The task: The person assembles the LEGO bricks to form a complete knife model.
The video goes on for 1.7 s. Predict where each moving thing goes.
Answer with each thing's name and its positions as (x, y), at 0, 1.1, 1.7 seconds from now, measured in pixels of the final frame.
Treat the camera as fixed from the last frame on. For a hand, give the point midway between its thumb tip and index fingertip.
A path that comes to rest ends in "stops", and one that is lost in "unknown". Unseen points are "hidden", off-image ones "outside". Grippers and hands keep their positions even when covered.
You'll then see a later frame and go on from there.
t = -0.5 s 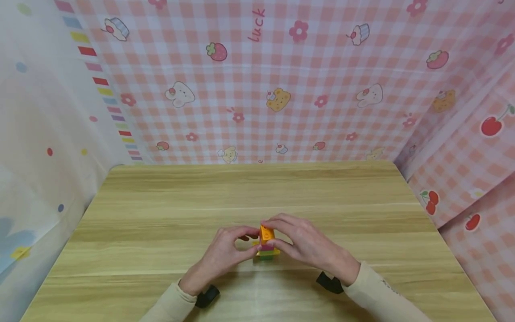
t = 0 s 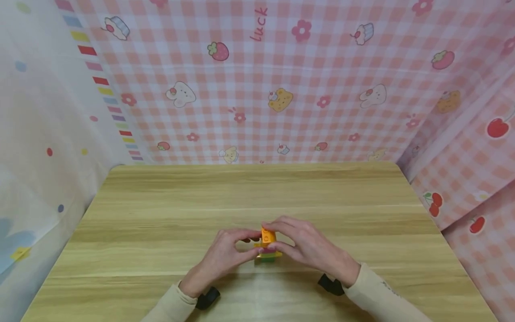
multicolored LEGO knife model: (269, 247) (272, 239) (274, 234)
left hand: (262, 239) (258, 230) (248, 226)
right hand: (264, 234) (271, 220) (271, 206)

